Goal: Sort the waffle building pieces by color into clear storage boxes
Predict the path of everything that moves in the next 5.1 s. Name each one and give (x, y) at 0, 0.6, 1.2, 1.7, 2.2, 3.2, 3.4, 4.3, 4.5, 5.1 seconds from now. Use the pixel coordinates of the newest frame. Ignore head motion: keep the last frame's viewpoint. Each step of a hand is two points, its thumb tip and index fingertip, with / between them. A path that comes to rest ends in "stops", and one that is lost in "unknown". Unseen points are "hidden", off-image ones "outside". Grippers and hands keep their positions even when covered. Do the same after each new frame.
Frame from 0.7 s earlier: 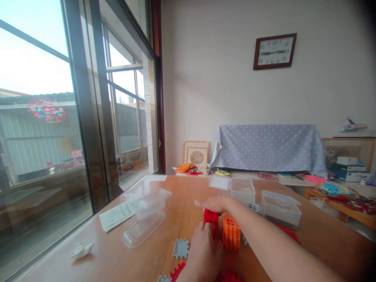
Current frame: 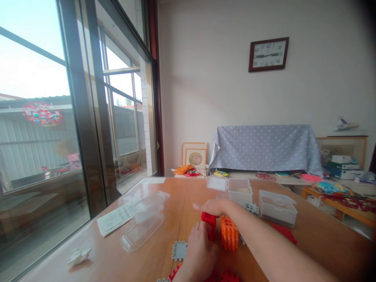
red window waffle piece: hidden hidden hidden (238, 281) (238, 270) (235, 243) (222, 232) (212, 218) (210, 216) (209, 214)
right hand: (195, 208)/(205, 216) (224, 206)/(225, 217) outside outside (237, 256)/(241, 263) (245, 241)/(243, 245) (248, 237)/(244, 243) stops

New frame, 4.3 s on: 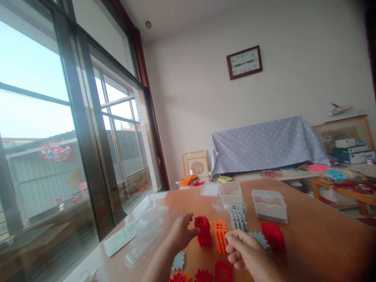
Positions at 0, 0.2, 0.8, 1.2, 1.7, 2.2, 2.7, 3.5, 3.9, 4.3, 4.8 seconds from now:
red window waffle piece: hidden hidden hidden hidden hidden (208, 279) (211, 259) (216, 244) (212, 236) (218, 241) (220, 243)
right hand: (226, 236)/(227, 243) (226, 236)/(228, 245) (226, 236)/(228, 245) (228, 234)/(228, 243) (232, 233)/(235, 244) (226, 241)/(229, 252) (215, 258)/(217, 266) (221, 247)/(225, 258) (219, 244)/(219, 254) (226, 236)/(229, 249) (228, 237)/(230, 249)

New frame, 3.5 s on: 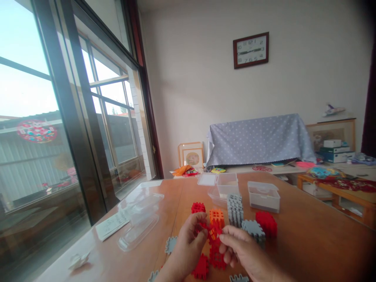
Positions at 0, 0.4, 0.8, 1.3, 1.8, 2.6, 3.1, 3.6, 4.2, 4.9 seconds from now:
red window waffle piece: (214, 231) (210, 223) (216, 228) (217, 230) (192, 201) (197, 205) stops
solid red waffle piece: (200, 266) (200, 266) (200, 266) (200, 266) (200, 266) (200, 266) (200, 266) (200, 266) (200, 266) (205, 246)
left hand: (208, 232)/(209, 223) (211, 229)/(207, 230) (220, 241)/(216, 226) (213, 242)/(211, 223) (190, 208)/(186, 200) (187, 209)/(185, 204) (190, 209)/(190, 203) (191, 210)/(191, 203) (208, 256)/(210, 245) (210, 257)/(207, 246)
right hand: (219, 234)/(223, 244) (217, 232)/(216, 240) (225, 224)/(226, 236) (226, 224)/(227, 236) (225, 224)/(226, 235) (228, 222)/(229, 234) (227, 223)/(229, 235) (228, 223)/(229, 234) (226, 226)/(228, 237) (219, 240)/(219, 248)

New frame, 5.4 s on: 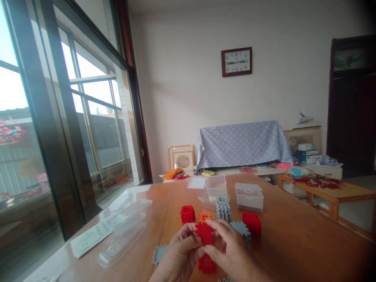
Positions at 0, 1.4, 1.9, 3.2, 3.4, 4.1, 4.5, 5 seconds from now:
solid red waffle piece: (204, 233) (251, 215) (251, 218) stops
red window waffle piece: hidden hidden hidden hidden hidden (205, 266) (192, 249) (193, 247)
left hand: (202, 240)/(199, 230) (191, 226)/(188, 228) (188, 224)/(185, 228) (170, 254)/(177, 248) (177, 263)/(185, 256) (195, 268)/(194, 269) (187, 247)/(184, 250) (186, 228)/(191, 239)
right hand: (210, 247)/(205, 222) (255, 217)/(252, 208) (257, 213)/(253, 205) (196, 278)/(188, 260) (196, 264)/(191, 258) (204, 244)/(198, 238) (198, 251)/(196, 257) (205, 253)/(195, 241)

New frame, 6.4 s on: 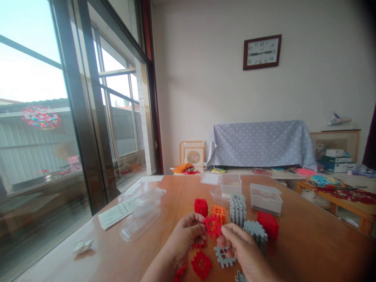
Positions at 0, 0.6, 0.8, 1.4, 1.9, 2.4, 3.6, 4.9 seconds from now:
red window waffle piece: (213, 226) (213, 223) (205, 216) (199, 200) stops
solid red waffle piece: hidden hidden (201, 238) (201, 238) (201, 238) (201, 238) (245, 206) (268, 216)
left hand: (207, 228)/(203, 223) (207, 238)/(208, 222) (202, 228)/(202, 212) (195, 208)/(195, 198) (184, 209)/(185, 203) (192, 249)/(198, 239) (219, 238)/(220, 221) (201, 221)/(204, 220)
right hand: (223, 227)/(221, 236) (222, 225)/(224, 239) (224, 223)/(221, 237) (222, 225)/(220, 239) (223, 226)/(222, 239) (218, 232)/(219, 245) (256, 209)/(259, 221) (272, 205)/(275, 218)

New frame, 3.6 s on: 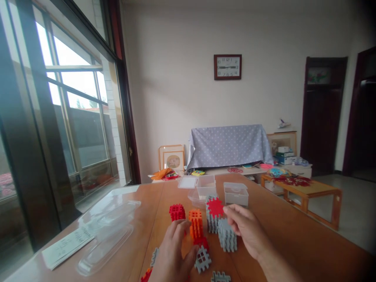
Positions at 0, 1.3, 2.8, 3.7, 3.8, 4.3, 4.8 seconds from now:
solid red waffle piece: (216, 208) (235, 213) stops
solid gray waffle piece: (154, 257) hidden hidden (180, 238) (184, 240) (224, 219) (226, 226)
left hand: (193, 246)/(194, 227) (175, 232)/(178, 230) unknown
right hand: (225, 208)/(229, 219) (238, 202)/(241, 213) (197, 239)/(198, 250) (192, 251)/(190, 220) (192, 252)/(189, 221) (227, 227)/(222, 211) (234, 233)/(223, 213)

